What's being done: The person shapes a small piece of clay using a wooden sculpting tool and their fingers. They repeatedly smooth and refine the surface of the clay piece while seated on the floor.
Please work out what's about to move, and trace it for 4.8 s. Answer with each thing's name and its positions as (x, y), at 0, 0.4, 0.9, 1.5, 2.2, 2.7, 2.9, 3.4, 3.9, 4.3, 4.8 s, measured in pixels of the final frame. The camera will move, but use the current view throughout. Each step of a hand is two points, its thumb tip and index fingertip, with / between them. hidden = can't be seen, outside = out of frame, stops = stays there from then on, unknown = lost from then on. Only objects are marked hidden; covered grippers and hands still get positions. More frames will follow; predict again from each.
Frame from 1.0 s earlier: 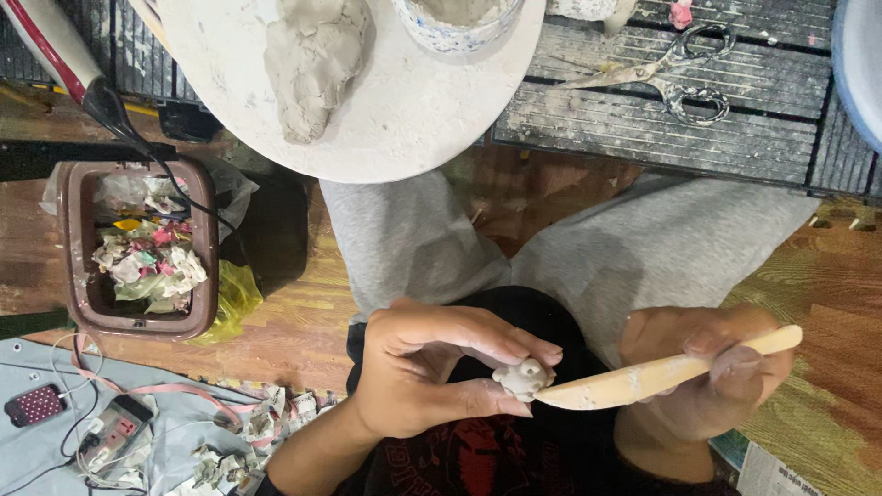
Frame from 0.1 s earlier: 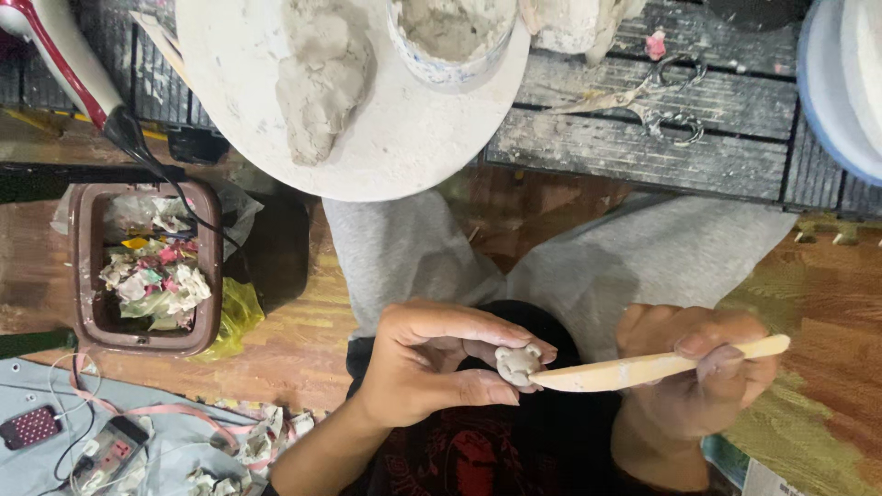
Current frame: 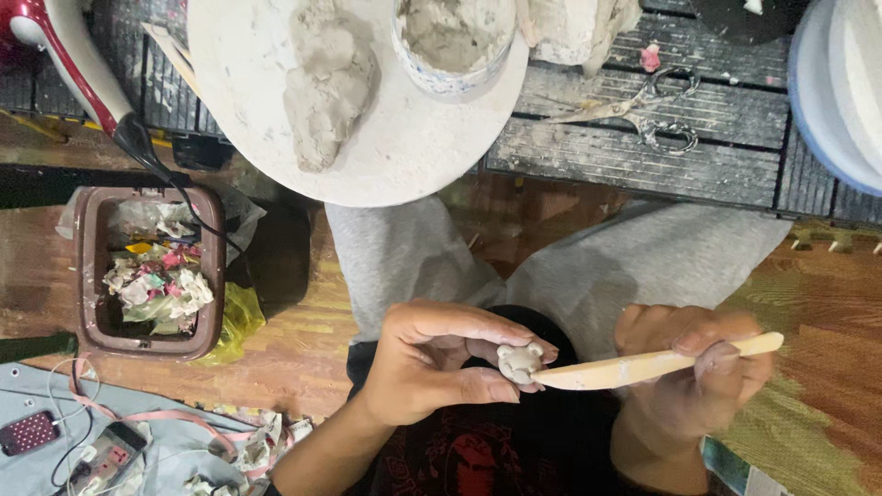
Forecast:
small gray clay figure: (520, 362) (541, 343) (583, 223) (572, 258) (570, 265) (571, 277) (573, 282) (574, 280) (565, 259) (551, 273) (555, 277)
wooden sculpting knife: (657, 364) (833, 372) (800, 240) (757, 258) (760, 270) (777, 294) (767, 294) (761, 291) (773, 300) (736, 301) (726, 298)
left hand: (505, 394)/(522, 338) (523, 372)/(547, 315) (558, 244)/(580, 192) (552, 272)/(567, 226) (555, 281)/(566, 238) (551, 298)/(563, 254) (556, 309)/(562, 260) (557, 310)/(559, 261) (567, 297)/(565, 213) (578, 290)/(549, 249) (566, 287)/(551, 261)
right hand: (729, 356)/(684, 350) outside/(867, 339) outside/(818, 228) (831, 236)/(774, 250) (819, 251)/(775, 255) (863, 286)/(794, 269) (850, 284)/(772, 274) (842, 283)/(762, 272) (863, 296)/(793, 283) (816, 294)/(772, 277) (796, 292)/(755, 271)

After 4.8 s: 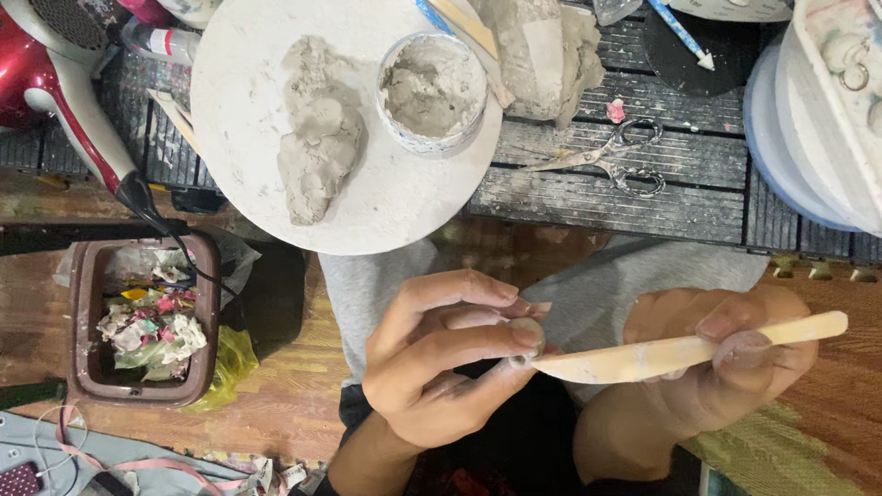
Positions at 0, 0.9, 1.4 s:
small gray clay figure: (525, 339) (531, 359) (530, 353)
wooden sculpting knife: (690, 351) (674, 346) (710, 366)
left hand: (537, 347)/(520, 325) (553, 369)/(537, 361) (555, 372)/(535, 354)
right hand: (752, 348)/(715, 325) (726, 315)/(695, 319) (773, 365)/(747, 369)

